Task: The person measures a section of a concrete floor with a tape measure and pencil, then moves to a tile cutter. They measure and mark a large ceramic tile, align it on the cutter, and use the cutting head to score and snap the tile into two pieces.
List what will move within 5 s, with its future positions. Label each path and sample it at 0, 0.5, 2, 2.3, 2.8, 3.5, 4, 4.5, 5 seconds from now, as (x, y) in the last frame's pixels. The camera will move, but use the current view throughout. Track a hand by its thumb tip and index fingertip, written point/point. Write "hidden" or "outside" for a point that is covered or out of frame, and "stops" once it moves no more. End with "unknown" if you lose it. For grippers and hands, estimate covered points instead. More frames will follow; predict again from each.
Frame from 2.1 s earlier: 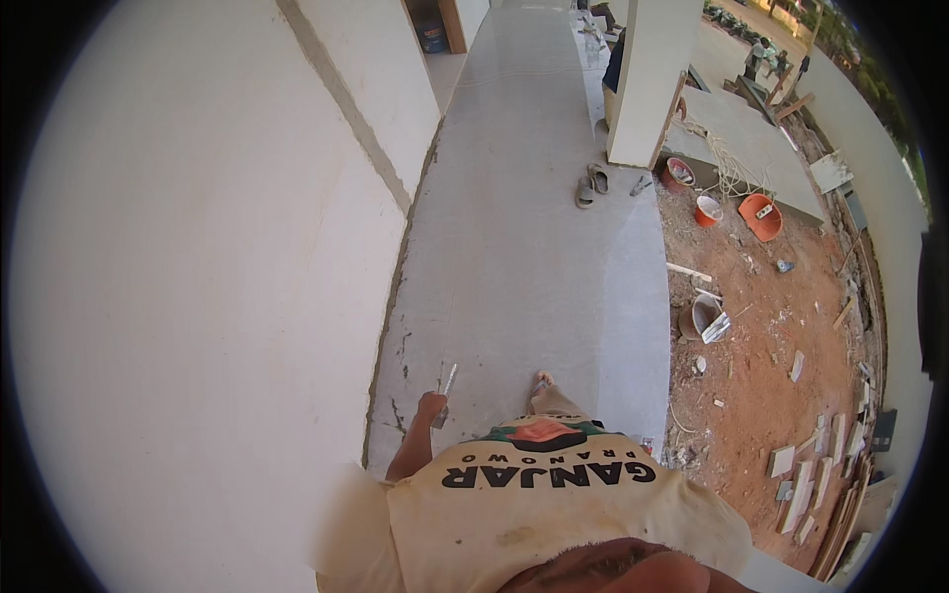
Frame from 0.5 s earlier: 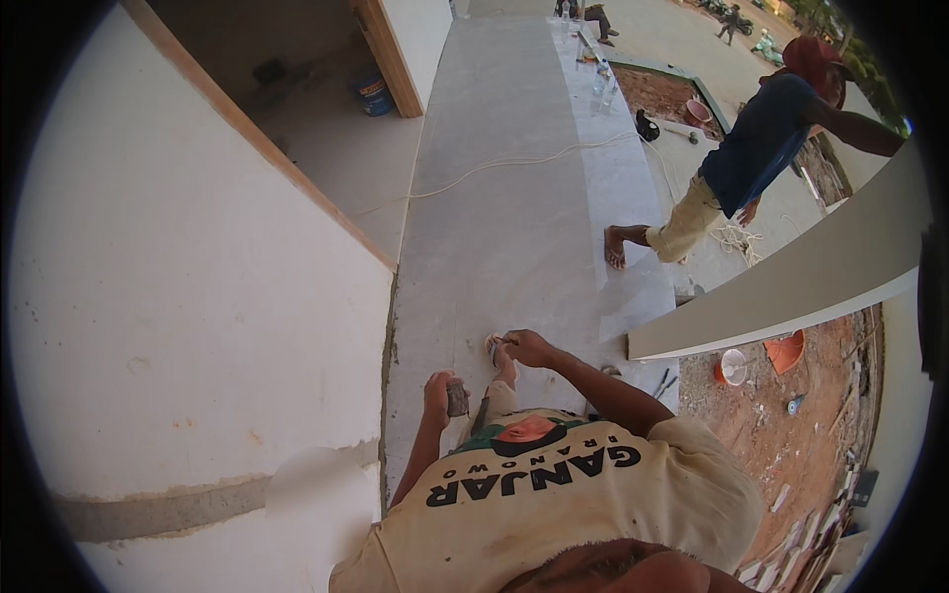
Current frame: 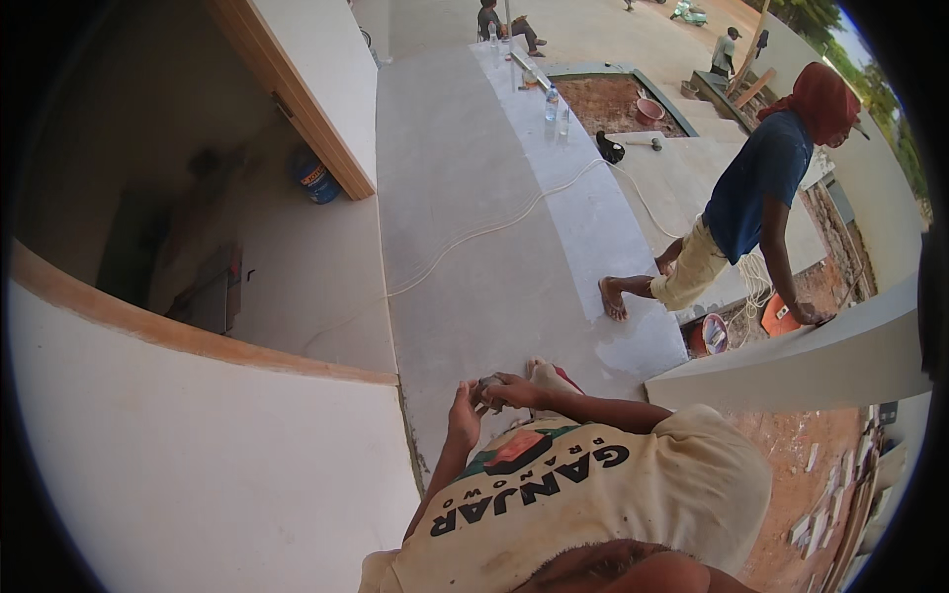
tape measure: (483, 391) (428, 256) (245, 193) (225, 202) (226, 186) (201, 166) (197, 159) (178, 171) (161, 200)
left hand: (461, 385)/(475, 384) (411, 365)/(413, 373) (293, 305)/(301, 299) (271, 296)/(277, 291) (246, 264)/(252, 266) (216, 218)/(221, 216) (208, 202)/(209, 209) (200, 195)/(203, 200) (161, 202)/(165, 208)
right hand: (485, 394)/(487, 392) (422, 251)/(425, 260) (243, 187)/(245, 196) (223, 197)/(226, 204) (224, 181)/(226, 187) (199, 162)/(201, 167) (196, 156)/(197, 161) (176, 170)/(178, 173) (159, 198)/(162, 201)

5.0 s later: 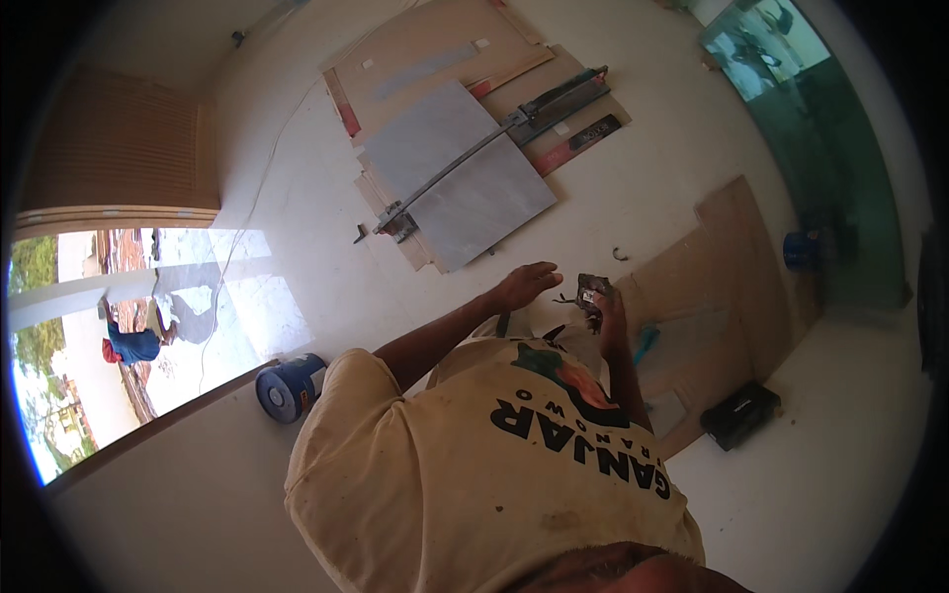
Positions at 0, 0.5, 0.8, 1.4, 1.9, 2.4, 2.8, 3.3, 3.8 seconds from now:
tape measure: (592, 291) (578, 229) (588, 213) (548, 175) (535, 215) (471, 270) (451, 274) (451, 278) (459, 286)
short pencil: hidden (606, 212) (588, 187) (538, 156) (488, 141) (478, 172) hidden hidden hidden
large gray ceramic tile: (457, 172) (457, 172) (457, 172) (457, 172) (457, 172) (457, 172) (457, 172) (468, 183) (471, 187)
left hand: (557, 280)/(554, 270) (579, 221)/(581, 217) (583, 203)/(582, 199) (562, 160)/(545, 175) (536, 207)/(532, 214) (468, 263)/(474, 267) (448, 268)/(450, 274) (448, 271)/(451, 278) (456, 279)/(460, 286)
right hand: (599, 295)/(597, 291) (608, 220)/(599, 212) (588, 191)/(580, 191) (549, 159)/(551, 164) (497, 147)/(499, 145) (481, 174)/(487, 170) (524, 143)/(529, 145) (524, 146)/(529, 147) (535, 152)/(541, 151)

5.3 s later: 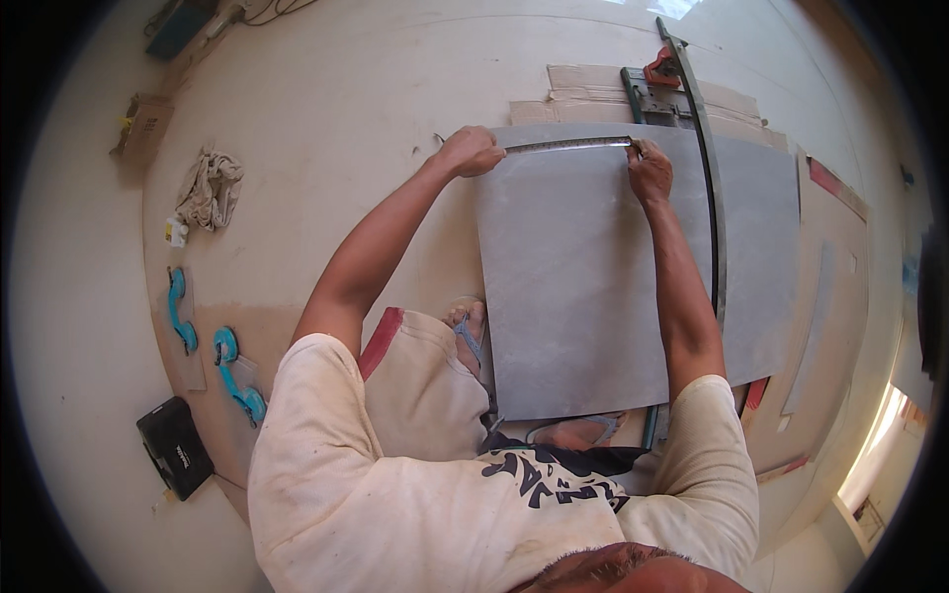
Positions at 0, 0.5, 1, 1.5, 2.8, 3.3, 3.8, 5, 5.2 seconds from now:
tape measure: (486, 151) (482, 147) (483, 138) (482, 134) (467, 135) (469, 141) (490, 141) (431, 149) (430, 148)
short pencil: (636, 148) (630, 152) (655, 359) hidden hidden hidden (640, 146) (655, 137) (653, 139)
left hand: (501, 155)/(487, 156) (498, 150)/(485, 149) (499, 139)/(486, 141) (497, 136)/(483, 139) (482, 133)/(470, 132) (487, 140)/(474, 137) (501, 143)/(490, 147) (444, 147)/(437, 147) (442, 145)/(439, 145)
right hand: (628, 145)/(633, 136) (627, 158)/(630, 141) (646, 359)/(641, 371) (642, 395)/(640, 402) (626, 398)/(622, 403) (668, 355)/(669, 347) (629, 147)/(636, 135) (651, 135)/(651, 127) (650, 135)/(650, 127)

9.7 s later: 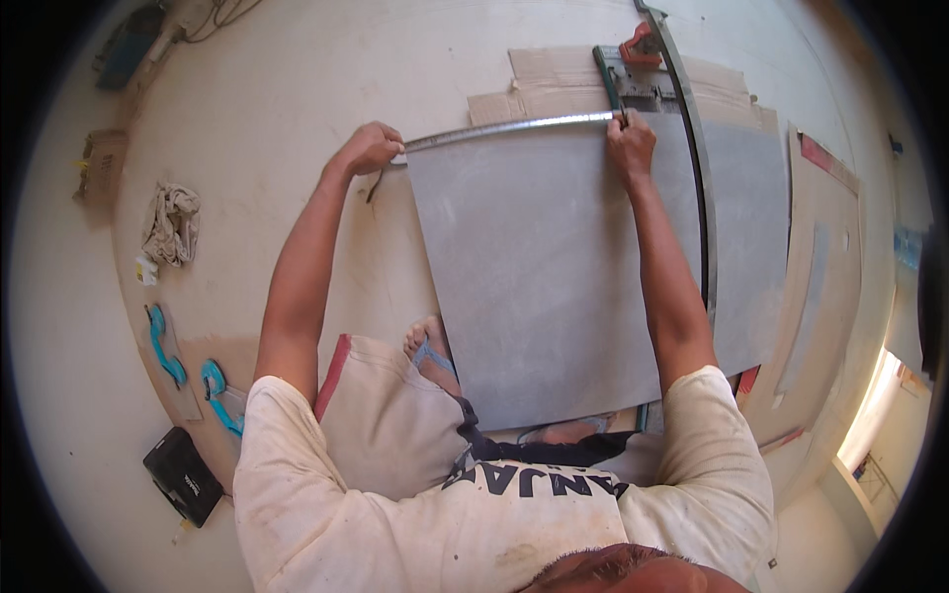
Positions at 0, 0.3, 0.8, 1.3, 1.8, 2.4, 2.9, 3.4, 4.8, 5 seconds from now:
short pencil: (623, 119) (623, 114) (620, 125) (618, 113) (629, 142) (633, 133) (623, 135) (614, 124) stops
right hand: (615, 118)/(615, 116) (616, 117)/(617, 119) (614, 124)/(615, 125) (614, 114)/(615, 114) (620, 141)/(620, 136) (631, 136)/(633, 123) (622, 135)/(622, 133) (613, 127)/(614, 128) stops

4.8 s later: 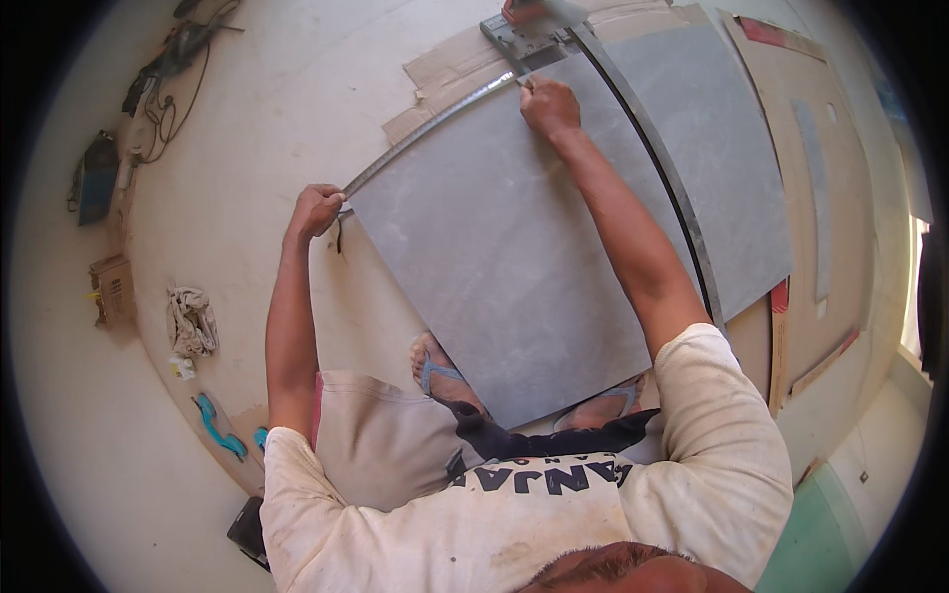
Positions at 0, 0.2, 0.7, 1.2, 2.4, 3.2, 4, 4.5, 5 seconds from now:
tape measure: (334, 206) (335, 204) (335, 207) (336, 207) (336, 206) (336, 210) (310, 233) (349, 378) (434, 401)
short pencil: (523, 85) (528, 85) (528, 82) (531, 91) (530, 89) (536, 92) (527, 84) (548, 85) (649, 236)
left hand: (340, 195)/(340, 203) (342, 197)/(342, 203) (342, 196)/(342, 202) (344, 197)/(343, 202) (344, 196)/(345, 203) (344, 197)/(346, 207) (317, 214)/(319, 221) (345, 350)/(352, 351) (438, 386)/(441, 389)
right hand: (527, 88)/(530, 89) (530, 92)/(534, 93) (531, 87)/(535, 89) (532, 93)/(535, 93) (532, 95)/(535, 93) (536, 95)/(539, 96) (527, 88)/(528, 87) (548, 88)/(545, 82) (648, 240)/(644, 233)

